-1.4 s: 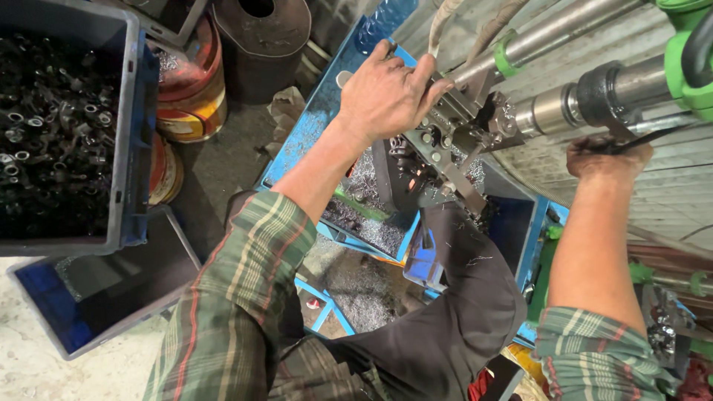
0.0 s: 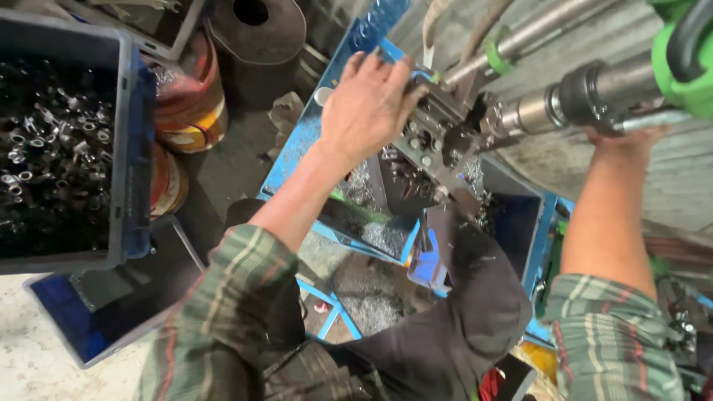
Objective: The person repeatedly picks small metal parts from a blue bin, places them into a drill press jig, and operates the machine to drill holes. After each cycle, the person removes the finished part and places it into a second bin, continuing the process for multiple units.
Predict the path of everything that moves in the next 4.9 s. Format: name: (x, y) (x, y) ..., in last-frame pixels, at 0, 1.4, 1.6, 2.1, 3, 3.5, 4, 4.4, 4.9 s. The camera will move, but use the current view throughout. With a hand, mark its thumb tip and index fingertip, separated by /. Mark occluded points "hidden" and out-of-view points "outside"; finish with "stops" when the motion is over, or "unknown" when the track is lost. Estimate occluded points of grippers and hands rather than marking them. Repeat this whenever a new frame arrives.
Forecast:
silver toggle clamp lever: (356, 108) (351, 167) stops
drill press feed handle: (646, 120) (658, 176) stops
small metal eye fitting: hidden (423, 216) (424, 228) (418, 241) hidden hidden hidden hidden hidden
small metal eye fitting: hidden (505, 199) (506, 199) (505, 197) (452, 186) (475, 191) hidden hidden hidden
left hand: (424, 91)/(403, 73) (420, 177)/(436, 199) (421, 189)/(437, 218) (424, 205)/(426, 236) (204, 154)/(195, 139) (348, 305)/(339, 296) (324, 325)/(322, 318) (340, 327)/(345, 318) (335, 332)/(329, 329)
right hand: (697, 69)/(642, 69) (528, 174)/(523, 180) (527, 175)/(520, 183) (524, 174)/(518, 180) (440, 189)/(453, 183) (483, 182)/(494, 166) (484, 152)/(489, 125) (485, 155)/(492, 129) (478, 156)/(482, 124)

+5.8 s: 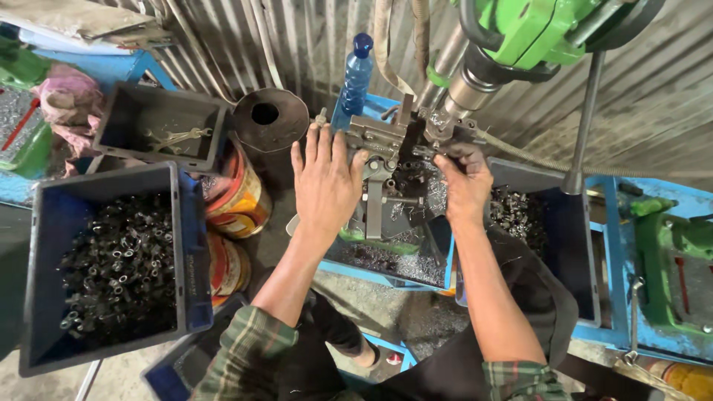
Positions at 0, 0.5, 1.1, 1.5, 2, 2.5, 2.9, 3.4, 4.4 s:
silver toggle clamp lever: (323, 198) (313, 183) (325, 158) stops
drill press feed handle: (585, 123) (585, 123) (585, 123) (596, 105) (605, 91) (610, 88) (608, 85) (604, 84) (596, 80)
left hand: (364, 153)/(337, 130) (361, 145)/(339, 126) (369, 127)/(346, 137) (369, 127)/(348, 139) (371, 125)/(348, 141) (372, 125)/(352, 141) (372, 124)/(351, 141) (372, 124)/(350, 143) (369, 123)/(350, 132)
right hand: (436, 160)/(449, 149) (497, 162)/(513, 155) (630, 112)/(650, 129) (600, 102)/(576, 121) (610, 82)/(590, 93) (615, 76)/(587, 74) (612, 67)/(588, 65) (616, 54)/(593, 56) (645, 13)/(595, 13)

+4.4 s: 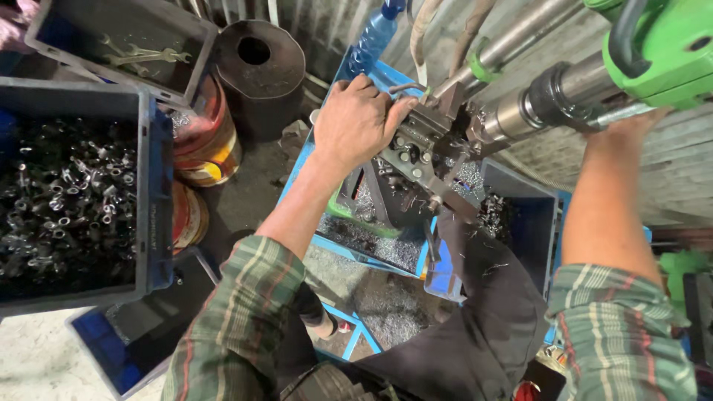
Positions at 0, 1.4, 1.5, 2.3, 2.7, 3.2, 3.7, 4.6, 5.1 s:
silver toggle clamp lever: (346, 129) (338, 187) (338, 187) (338, 187) (337, 133) (345, 130) stops
drill press feed handle: (624, 114) (633, 163) (633, 163) (633, 163) (633, 163) (633, 163) (654, 136) (640, 123) (632, 122)
small metal eye fitting: hidden (351, 234) (272, 228) hidden hidden hidden hidden hidden hidden
small metal eye fitting: hidden (497, 188) (490, 185) (459, 151) hidden hidden hidden hidden hidden
left hand: (411, 104)/(381, 107) (336, 211)/(353, 214) (263, 203)/(276, 213) (307, 191)/(294, 168) (405, 113)/(375, 106) (412, 111)/(379, 114) (420, 112)/(393, 110) (417, 108)/(386, 114) (416, 109)/(385, 113)
right hand: (690, 61)/(643, 46) (509, 178)/(500, 175) (500, 172)/(494, 170) (448, 156)/(461, 149) (508, 181)/(516, 172) (653, 148)/(667, 151) (706, 144)/(665, 140) (646, 106)/(631, 92) (651, 97)/(632, 78)

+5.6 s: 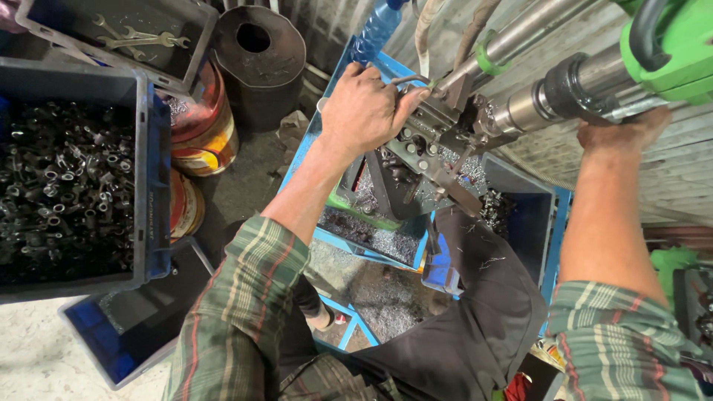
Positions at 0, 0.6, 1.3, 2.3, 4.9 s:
silver toggle clamp lever: (353, 118) (344, 131) (346, 182) (346, 182) (352, 118)
drill press feed handle: (633, 110) (629, 109) (644, 161) (644, 161) hidden
small metal eye fitting: hidden hidden (506, 202) (421, 180) hidden
left hand: (423, 97)/(387, 106) (405, 99)/(380, 82) (427, 150)/(440, 153) (19, 201)/outside (424, 103)/(401, 82)
right hand: (674, 76)/(645, 57) (679, 90)/(639, 76) (525, 176)/(519, 189) (404, 187)/(413, 173) unknown

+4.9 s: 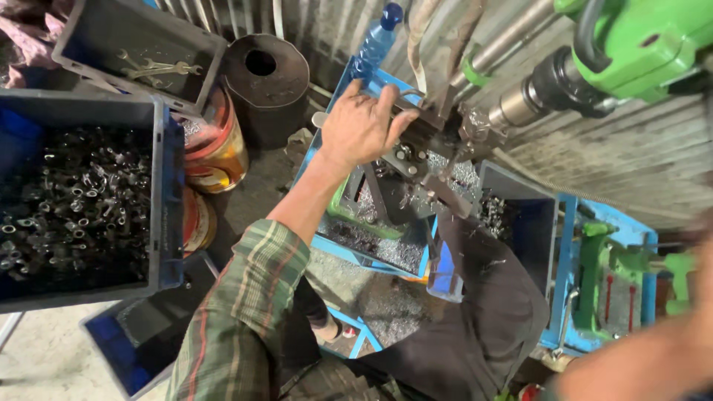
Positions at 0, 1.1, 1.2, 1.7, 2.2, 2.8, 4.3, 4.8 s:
silver toggle clamp lever: (348, 131) (348, 131) (348, 132) (347, 131) (346, 130) (345, 130) (350, 187) (350, 187)
drill press feed handle: hidden (623, 122) (623, 121) (617, 120) (612, 114) (611, 111) (627, 158) (627, 158)
small metal eye fitting: hidden hidden hidden hidden hidden hidden (501, 213) (484, 207)
left hand: (413, 114)/(391, 97) (413, 109)/(393, 87) (413, 109)/(393, 89) (413, 108)/(392, 91) (411, 107)/(391, 86) (410, 107)/(391, 88) (403, 154)/(422, 134) (414, 155)/(437, 151)

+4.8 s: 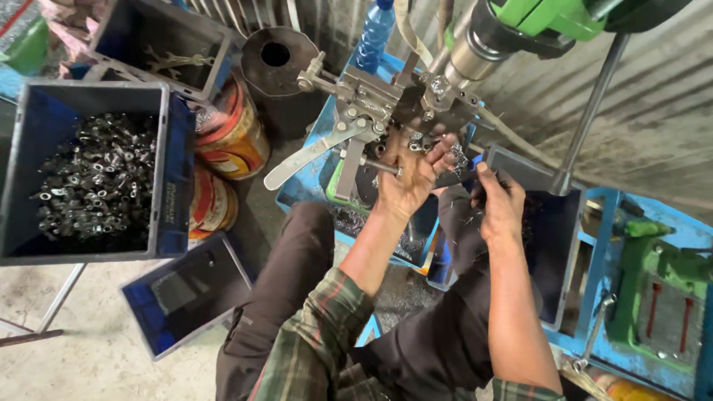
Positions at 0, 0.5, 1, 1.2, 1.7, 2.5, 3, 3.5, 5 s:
silver toggle clamp lever: (304, 157) (304, 157) (304, 157) (304, 157) (299, 147) (292, 137) (308, 106) (310, 103) (318, 102)
drill press feed handle: (590, 109) (590, 109) (590, 109) (590, 109) (590, 109) (590, 109) (590, 109) (665, 112) (655, 89)
small metal eye fitting: (479, 192) (432, 185) (403, 167) (411, 173) (427, 140) (436, 131) hidden hidden hidden
left hand: (392, 131)/(415, 127) (257, 210)/(272, 206) (115, 206)/(98, 199) (150, 175)/(141, 170) (346, 125)/(329, 92) (344, 105)/(330, 79) (368, 85)/(353, 54) (373, 77)/(356, 62) (384, 77)/(362, 68)
right hand: (484, 166)/(482, 175) (420, 183)/(432, 177) (388, 166)/(400, 165) (402, 174)/(409, 172) (445, 139)/(453, 135) (444, 133)/(454, 127) unknown

